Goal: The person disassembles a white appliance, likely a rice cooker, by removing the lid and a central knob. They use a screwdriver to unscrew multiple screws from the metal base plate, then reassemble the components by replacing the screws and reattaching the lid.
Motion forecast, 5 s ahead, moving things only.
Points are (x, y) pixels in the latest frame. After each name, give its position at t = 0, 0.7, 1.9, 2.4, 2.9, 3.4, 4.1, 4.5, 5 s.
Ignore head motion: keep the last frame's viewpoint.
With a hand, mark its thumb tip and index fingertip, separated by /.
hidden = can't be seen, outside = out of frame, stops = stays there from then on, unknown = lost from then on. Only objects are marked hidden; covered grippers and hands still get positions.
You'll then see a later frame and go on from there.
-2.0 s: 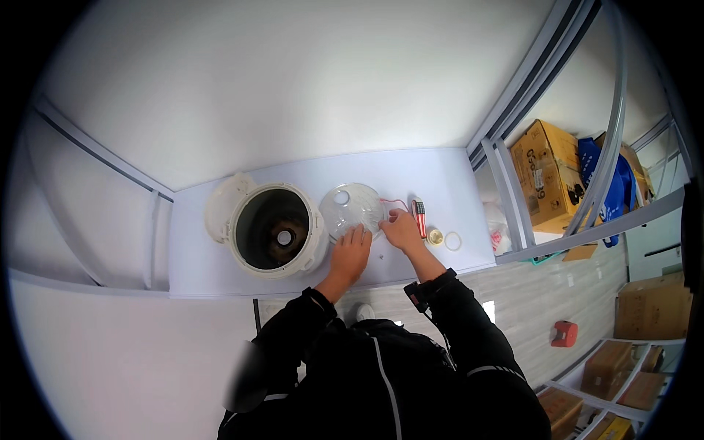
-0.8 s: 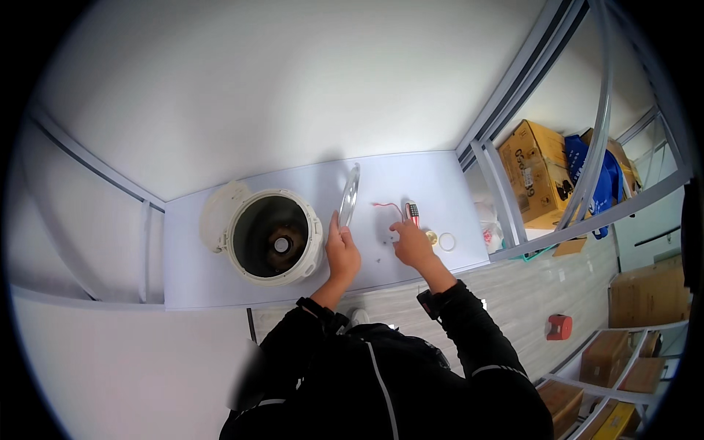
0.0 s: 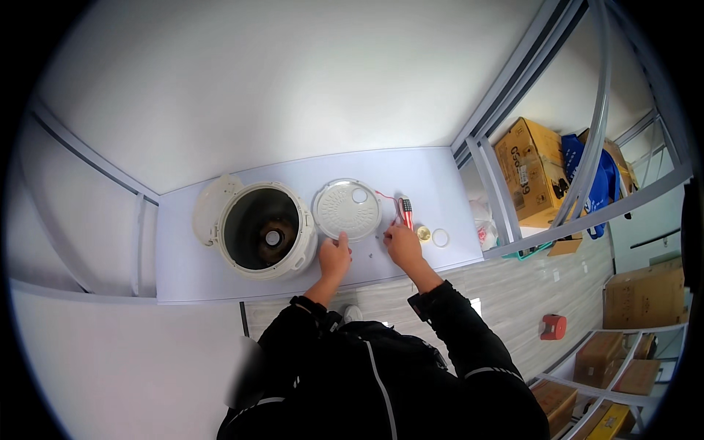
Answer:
stars-and-stripes screwdriver: (406, 213) (406, 213) (406, 213) (406, 213) (406, 213) (406, 213) (407, 214) (408, 211) (397, 182)
left hand: (344, 232)/(345, 246) (374, 258)/(369, 256) (359, 246)/(358, 242) (358, 250)/(351, 235) (348, 255)/(336, 237) (347, 255)/(341, 237) (364, 266)/(365, 245) (319, 254)/(321, 244) (227, 243)/(213, 227)
right hand: (385, 239)/(386, 235) (382, 232)/(384, 229) (396, 219)/(393, 216) (376, 243)/(381, 237) (371, 231)/(373, 229) (385, 227)/(380, 221) (400, 220)/(413, 211) (405, 212)/(418, 209) (403, 184)/(415, 163)

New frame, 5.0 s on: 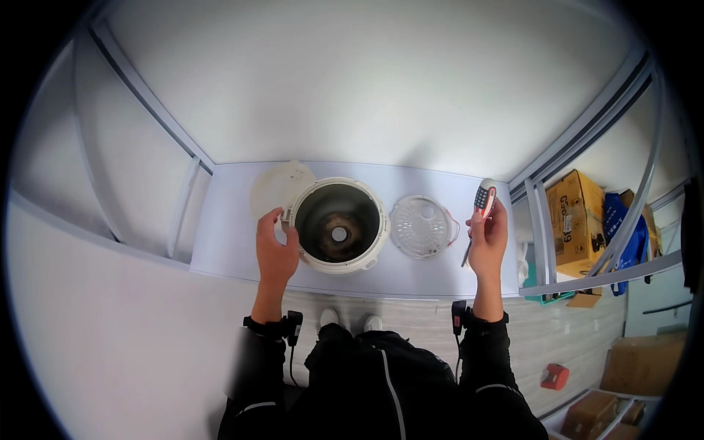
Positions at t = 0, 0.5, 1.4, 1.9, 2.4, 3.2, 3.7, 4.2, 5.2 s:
stars-and-stripes screwdriver: (481, 210) (411, 226) (370, 239) (299, 200) (333, 216) (402, 248) (382, 244) (390, 254) (386, 245)
white rice cooker body: (339, 224) (353, 222) (350, 215) (290, 186) (232, 175) (246, 195) stops
white plastic cooker lid: (278, 191) (278, 191) (288, 202) (218, 196) (270, 227) (349, 249) (343, 247) (342, 247) (342, 241)
left hand: (290, 228)/(279, 209) (326, 232)/(304, 213) (271, 226)/(270, 219) (201, 240)/(197, 222) (231, 260)/(232, 233) (311, 240)/(317, 231) (316, 244)/(306, 231) (375, 276)/(363, 248) (370, 277)/(364, 250)
right hand: (475, 211)/(488, 195) (403, 231)/(422, 200) (373, 244)/(384, 232) (304, 210)/(317, 202) (275, 215)/(282, 208) (395, 239)/(408, 236) (378, 248)/(401, 229) (389, 258)/(405, 243) (378, 249)/(395, 235)

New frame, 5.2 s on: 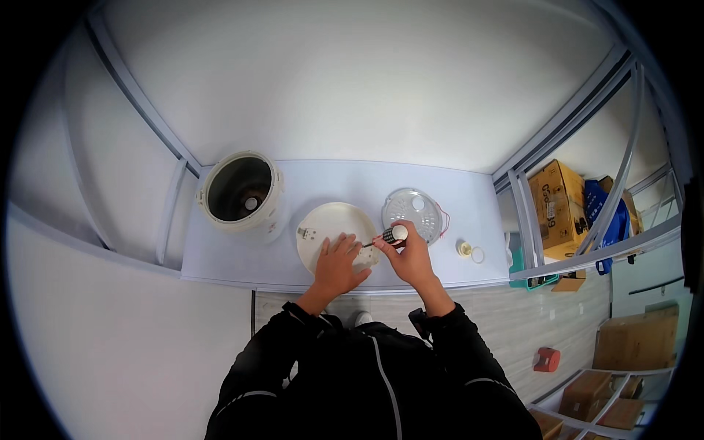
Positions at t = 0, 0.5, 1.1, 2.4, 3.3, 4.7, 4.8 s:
stars-and-stripes screwdriver: (391, 235) (389, 235) (388, 235) (379, 231) (376, 235) stops
right hand: (376, 242)/(390, 228) (375, 241)/(390, 228) (373, 241)/(392, 224) (376, 231)/(374, 213) (372, 235)/(378, 222) (377, 244)/(376, 227) (377, 245)/(376, 228)

